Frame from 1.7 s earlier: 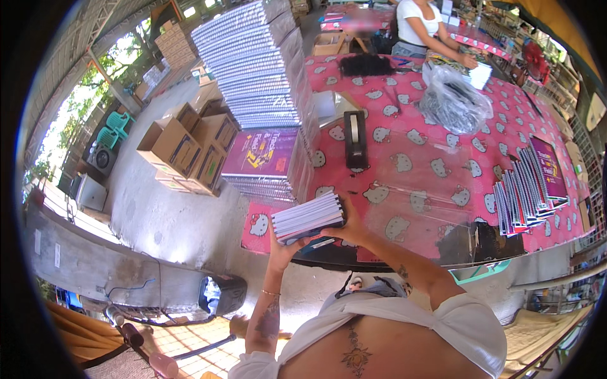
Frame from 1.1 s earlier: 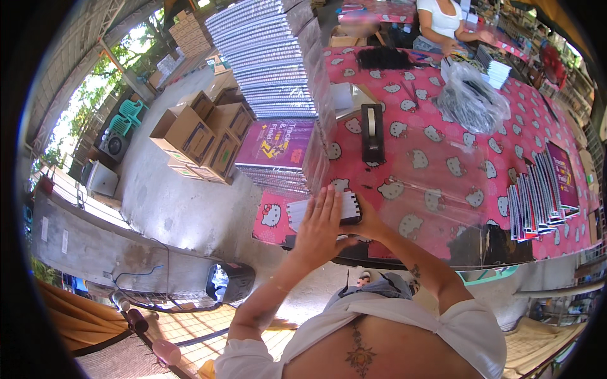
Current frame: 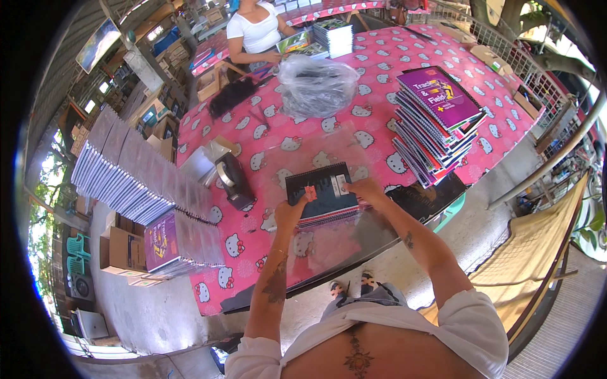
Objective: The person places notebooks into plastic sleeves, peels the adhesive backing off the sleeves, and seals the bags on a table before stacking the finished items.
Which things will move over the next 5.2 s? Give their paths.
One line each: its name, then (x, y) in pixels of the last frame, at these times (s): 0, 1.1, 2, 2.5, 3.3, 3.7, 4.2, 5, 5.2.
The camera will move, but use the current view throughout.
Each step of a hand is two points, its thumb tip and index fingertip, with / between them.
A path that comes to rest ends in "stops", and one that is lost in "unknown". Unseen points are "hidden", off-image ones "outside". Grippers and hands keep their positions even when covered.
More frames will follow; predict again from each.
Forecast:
clear plastic wrapping sheet: (321, 189) (323, 198) (319, 184) (319, 176) (327, 183) (330, 183) (321, 183) (315, 195) (314, 193)
left hand: (308, 196)/(293, 205) (294, 262)/(290, 258) (273, 210)/(274, 208) (280, 207)/(281, 207) (281, 156)/(279, 152) (304, 149)/(305, 146) (303, 148)/(301, 141) (314, 191)/(314, 186) (311, 194)/(311, 189)
right hand: (345, 186)/(349, 193) (363, 237)/(361, 231) (365, 188)/(364, 190) (358, 185)/(355, 188) (308, 227)/(308, 203) (311, 226)/(307, 203) (311, 226)/(305, 204) (312, 217)/(308, 200) (329, 189)/(325, 180)

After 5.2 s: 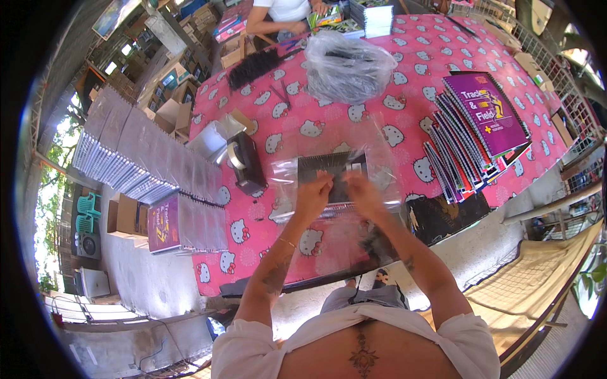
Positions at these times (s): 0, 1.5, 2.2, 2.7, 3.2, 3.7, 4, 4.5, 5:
stack of purple spiral notebooks: (332, 178) (332, 178) (332, 178) (332, 178) (332, 178) (321, 179) (326, 181) (309, 193) (312, 193)
clear plastic wrapping sheet: (333, 183) (334, 182) (336, 180) (334, 183) (332, 183) (321, 176) (325, 174) (305, 183) (308, 183)
left hand: (328, 188)/(330, 183) (237, 189)/(231, 193) (238, 187)/(234, 189) (336, 186)/(324, 193) (336, 202)/(323, 194) (291, 198)/(288, 185) (314, 195)/(293, 164) (244, 175)/(246, 176) (257, 179)/(257, 170)
right hand: (349, 186)/(346, 175) (347, 210)/(348, 187) (349, 208)/(351, 188) (345, 211)/(347, 192) (344, 191)/(342, 177) (357, 153)/(349, 149) (348, 183)/(345, 142) (317, 174)/(309, 163) (287, 188)/(284, 167)

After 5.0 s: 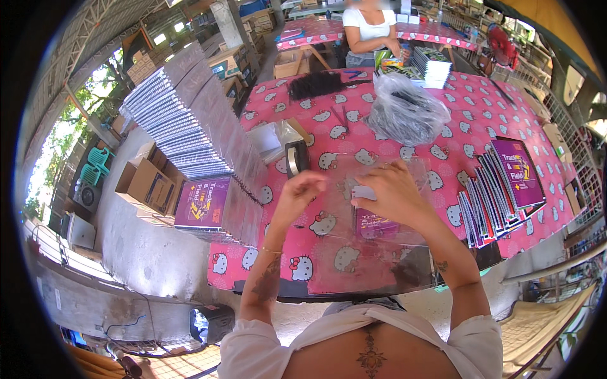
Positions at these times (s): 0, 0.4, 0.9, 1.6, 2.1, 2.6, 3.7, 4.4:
stack of purple spiral notebooks: (377, 210) (382, 207) (378, 212) (381, 211) (380, 215) (377, 210) (367, 213) (391, 196)
clear plastic wrapping sheet: (376, 201) (383, 198) (380, 203) (380, 203) (379, 207) (378, 204) (368, 211) (392, 194)
left hand: (317, 188)/(319, 180) (350, 186)/(354, 179) (378, 182)/(379, 161) (360, 186)/(359, 171) (364, 209)/(363, 194) (322, 177)/(316, 167) (365, 180)/(364, 181) (375, 217)/(357, 191)
right hand: (357, 201)/(357, 182) (402, 198)/(404, 166) (394, 222)/(381, 200) (396, 200)/(385, 169) (387, 203)/(384, 192) (384, 191)/(382, 181) (380, 190)/(376, 157) (403, 211)/(387, 204)

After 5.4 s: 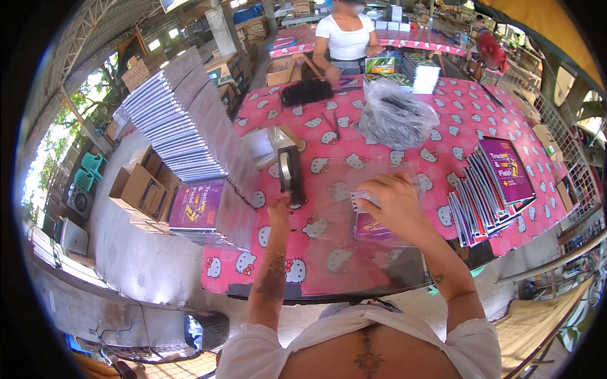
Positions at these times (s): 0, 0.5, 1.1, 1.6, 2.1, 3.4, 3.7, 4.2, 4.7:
stack of purple spiral notebooks: (377, 216) (378, 216) (385, 211) (387, 212) (395, 213) (390, 219) (389, 217) (384, 212) (380, 211)
clear plastic wrapping sheet: (377, 210) (377, 207) (387, 200) (387, 205) (394, 204) (387, 211) (388, 209) (385, 207) (381, 208)
left hand: (287, 191)/(289, 191) (349, 180)/(354, 170) (358, 179)/(363, 175) (380, 188)/(382, 183) (385, 198)/(393, 173) (366, 206)/(368, 198) (370, 194)/(364, 179) (306, 169)/(300, 169) (273, 201)/(274, 202)
right hand: (361, 204)/(364, 191) (357, 200)/(360, 187) (435, 193)/(444, 177) (393, 234)/(384, 211) (390, 208)/(384, 194) (387, 211)/(384, 199) (390, 199)/(384, 181) (385, 197)/(382, 184) (385, 196)/(379, 184)

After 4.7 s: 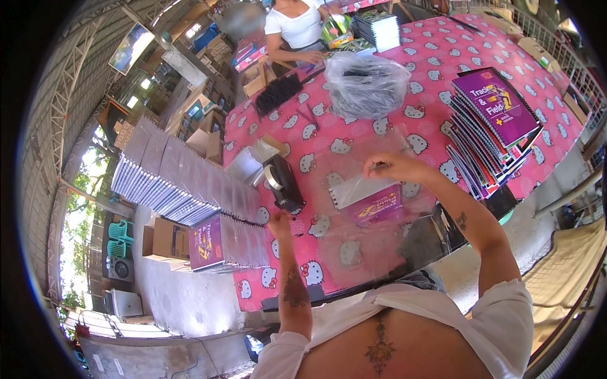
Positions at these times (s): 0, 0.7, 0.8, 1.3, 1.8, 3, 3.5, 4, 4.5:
stack of purple spiral notebooks: (368, 197) (370, 196) (374, 193) (228, 245) (200, 238) stops
clear plastic wrapping sheet: (368, 193) (371, 194) (375, 191) (225, 242) (204, 237) stops
stack of purple spiral notebooks: (496, 108) (496, 108) (496, 108) (496, 108) (496, 108) (484, 111) (299, 232) (271, 276) (273, 273)
left hand: (280, 211)/(281, 212) (346, 179)/(353, 171) (340, 183)/(345, 173) (225, 261)/(206, 257) (198, 254)/(199, 255) (470, 169)/(484, 149) (308, 259)/(270, 244) (279, 292)/(251, 279) (280, 288)/(257, 273)
right hand: (372, 178)/(363, 168) (378, 181)/(372, 146) (391, 183)/(392, 143) (345, 200)/(332, 173) (470, 142)/(465, 122) (514, 94)/(488, 84) (339, 223)/(318, 187) (287, 282)/(274, 243) (287, 279)/(276, 248)

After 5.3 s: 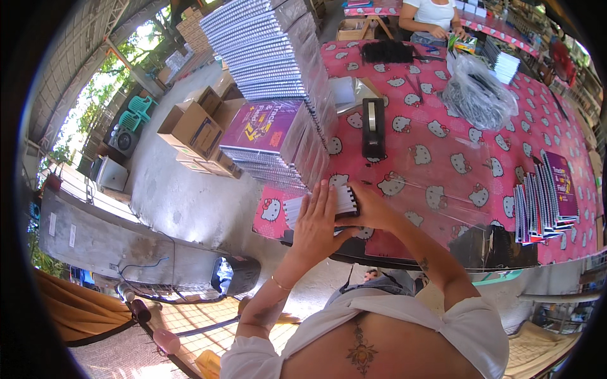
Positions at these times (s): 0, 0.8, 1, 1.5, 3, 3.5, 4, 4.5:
stack of purple spiral notebooks: (321, 208) (376, 193) (419, 193) (447, 192) (448, 193) (448, 186) stops
left hand: (357, 228)/(334, 185) (358, 192)/(342, 175) (397, 184)/(389, 184) (432, 182)/(409, 182) (408, 182)/(406, 184) (405, 185)/(403, 186) (392, 228)/(395, 224) (394, 216)/(394, 210)
right hand: (339, 226)/(342, 188) (406, 220)/(411, 193) (440, 217)/(437, 207) (468, 211)/(464, 208) (476, 206)/(467, 207) (473, 215)/(471, 212) (455, 239)/(458, 232) (456, 240)/(456, 235)

